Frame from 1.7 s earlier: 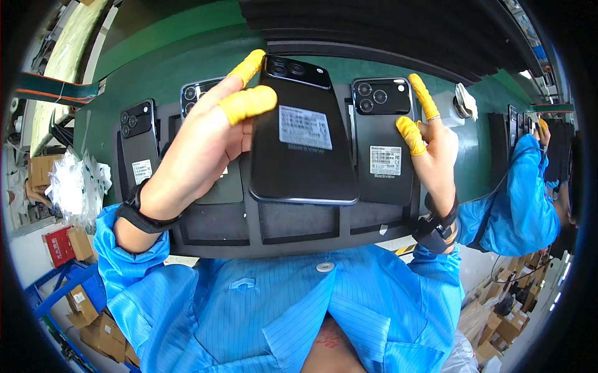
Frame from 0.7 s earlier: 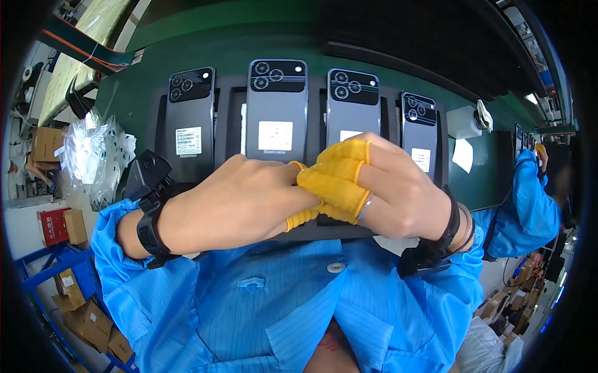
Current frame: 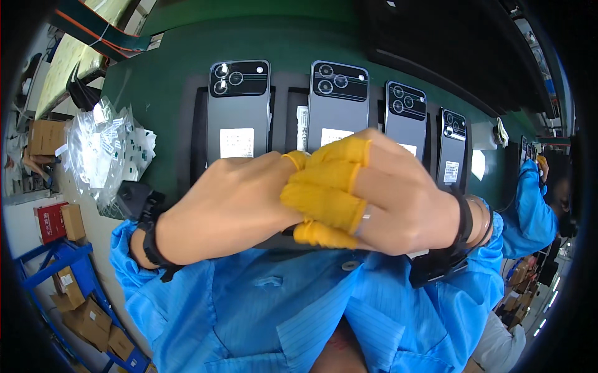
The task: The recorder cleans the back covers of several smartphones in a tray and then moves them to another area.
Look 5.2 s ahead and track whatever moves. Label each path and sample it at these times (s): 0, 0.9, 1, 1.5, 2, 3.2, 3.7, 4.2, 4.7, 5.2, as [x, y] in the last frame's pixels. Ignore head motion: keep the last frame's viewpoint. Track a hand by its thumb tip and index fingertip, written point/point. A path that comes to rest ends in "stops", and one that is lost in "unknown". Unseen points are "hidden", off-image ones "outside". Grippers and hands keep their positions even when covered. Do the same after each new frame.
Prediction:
dark smartphone with white label: [238, 119] [253, 155] [253, 199] [213, 197] [271, 207] [262, 133] [222, 116] [237, 110] [210, 149] [222, 142]
dark smartphone with white label: [338, 117] [349, 155] [378, 177] [352, 196] [388, 203] [309, 130] [366, 118] [372, 106] [363, 127] [317, 148]
left hand: [283, 208]/[303, 200] [225, 182]/[209, 94] [221, 203]/[211, 133] [205, 206]/[175, 154] [219, 206]/[210, 159] [253, 94]/[248, 44] [173, 94]/[191, 77] [184, 93]/[221, 84] [176, 113]/[197, 77] [203, 124]/[185, 76]
right hand: [321, 235]/[311, 196] [369, 180]/[371, 101] [374, 195]/[385, 127] [361, 223]/[366, 176] [372, 218]/[383, 163] [320, 102]/[317, 44] [409, 77]/[372, 79] [398, 83]/[379, 86] [397, 88]/[376, 77] [356, 134]/[379, 67]

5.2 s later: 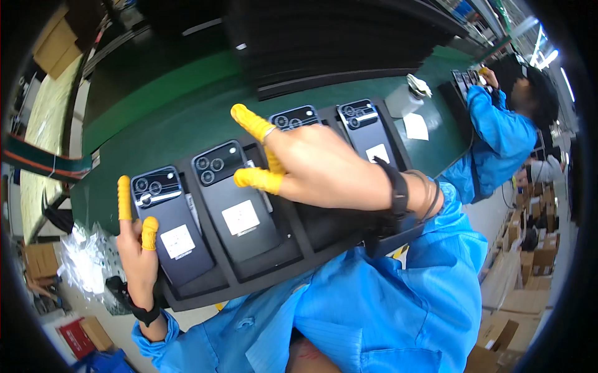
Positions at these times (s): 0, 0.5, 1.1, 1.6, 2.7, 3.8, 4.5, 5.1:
dark smartphone with white label: [172, 227] [170, 229] [170, 229] [172, 220] [118, 213] outside outside outside
dark smartphone with white label: [235, 203] [235, 203] [235, 203] [238, 201] [241, 193] outside outside outside
dark smartphone with white label: [306, 154] [306, 154] [306, 154] [316, 158] [362, 157] outside outside outside
dark smartphone with white label: [370, 140] [370, 140] [370, 140] [382, 145] [435, 141] [444, 3] [441, 4] outside
black foam tray: [280, 205] [280, 205] [268, 197] [275, 188] [309, 153] outside outside outside
left hand: [151, 219]/[123, 187] [116, 258]/[114, 244] [143, 267]/[139, 261] [150, 265]/[141, 256] [104, 249]/[89, 223] outside outside outside
right hand: [251, 182]/[247, 113] [426, 143]/[424, 124] [395, 173]/[397, 155] [399, 173]/[401, 152] [438, 167]/[442, 136] [479, 28]/[466, 17] [479, 29]/[454, 27] [475, 29]/[469, 28]

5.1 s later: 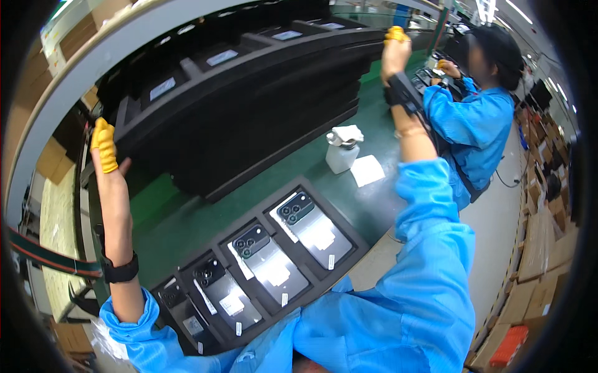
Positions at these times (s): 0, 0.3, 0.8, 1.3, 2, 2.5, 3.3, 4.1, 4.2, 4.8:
blue-grey smartphone with white label: [314, 230] [314, 230] [318, 232] [309, 218] [285, 214] [285, 214] [296, 220] [299, 209] stops
blue-grey smartphone with white label: [270, 265] [270, 265] [273, 265] [250, 242] stops
blue-grey smartphone with white label: [226, 297] [226, 297] [226, 297] [226, 297] [231, 294] [218, 289] stops
blue-grey smartphone with white label: [186, 316] [186, 316] [186, 316] [184, 317] [183, 318] [172, 316] hidden hidden hidden hidden
left hand: [109, 145]/[106, 128] [210, 232]/[209, 217] [249, 239]/[241, 228] [225, 221]/[219, 205] [175, 296]/[168, 289] [160, 291]/[153, 284] [188, 270]/[192, 260] [225, 273]/[233, 242] [223, 274]/[233, 244] [222, 272]/[226, 243]
right hand: [395, 30]/[391, 31] [320, 151]/[312, 135] [292, 207]/[295, 197] [286, 183]/[278, 168] [216, 278]/[218, 261] [207, 267]/[195, 247] [274, 218]/[261, 191] [220, 273]/[204, 253] [221, 277]/[204, 256] [213, 279]/[198, 256]

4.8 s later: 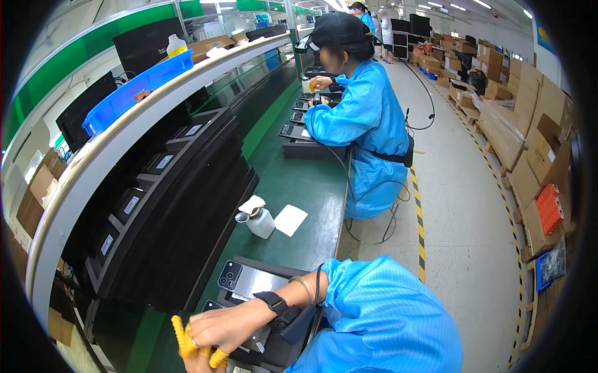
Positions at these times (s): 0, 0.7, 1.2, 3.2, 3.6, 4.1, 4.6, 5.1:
left hand: [224, 356]/[209, 334] [224, 346]/[180, 327] unknown
right hand: [217, 363]/[196, 352] [220, 346]/[218, 340] [223, 352]/[222, 345] [219, 351]/[222, 342] [228, 361]/[226, 357] [232, 363]/[228, 360] [230, 360]/[225, 354] [223, 356]/[225, 348]

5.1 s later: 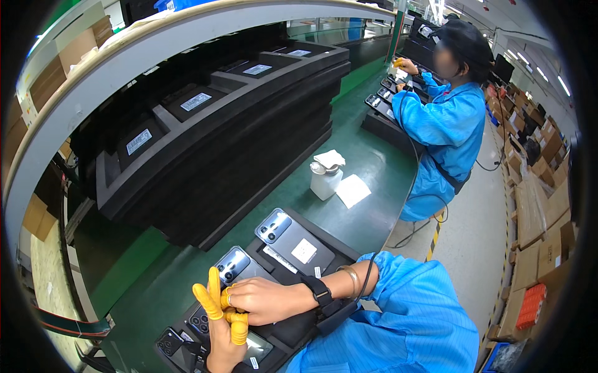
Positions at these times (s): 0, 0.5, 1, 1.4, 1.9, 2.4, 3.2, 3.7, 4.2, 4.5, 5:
left hand: [238, 324]/[190, 279] [252, 319]/[213, 286] [255, 320]/[219, 288] [234, 320]/[190, 274] [226, 306]/[209, 301] [235, 309]/[220, 308] [227, 310]/[213, 306] [211, 316]/[200, 304] [299, 292]/[292, 278] [321, 280]/[309, 271] [321, 274]/[316, 267]
right hand: [231, 317]/[236, 308] [238, 315]/[240, 306] [240, 315]/[248, 306] [233, 314]/[240, 307] [229, 331]/[193, 283] [231, 339]/[193, 284] [235, 338]/[198, 290] [232, 330]/[191, 280] [343, 205]/[333, 211] [333, 243]/[320, 232] [324, 259]/[313, 252]

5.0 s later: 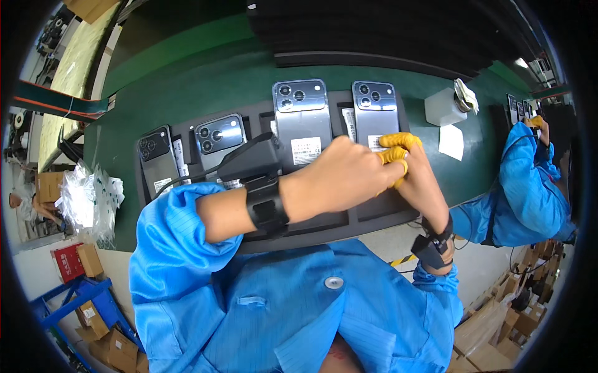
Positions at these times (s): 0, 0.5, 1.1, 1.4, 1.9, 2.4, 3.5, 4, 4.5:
clear protective plastic films: [378, 138] [443, 60] [305, 140] [305, 130] [220, 147] [212, 174] [150, 147] [164, 176] [124, 97]
left hand: [376, 185]/[379, 174] [325, 195]/[319, 178] [289, 194]/[287, 189] [300, 210]/[290, 194] [232, 231]/[216, 213] [225, 228]/[219, 226] [186, 232]/[175, 217] [160, 232]/[155, 223] [167, 226]/[152, 211]
right hand: [384, 174]/[382, 157] [411, 97]/[424, 78] [316, 192]/[305, 164] [321, 165]/[319, 148] [255, 176]/[244, 167] [254, 225]/[242, 195] [177, 171]/[165, 163] [185, 225]/[178, 205] [144, 130]/[139, 115]

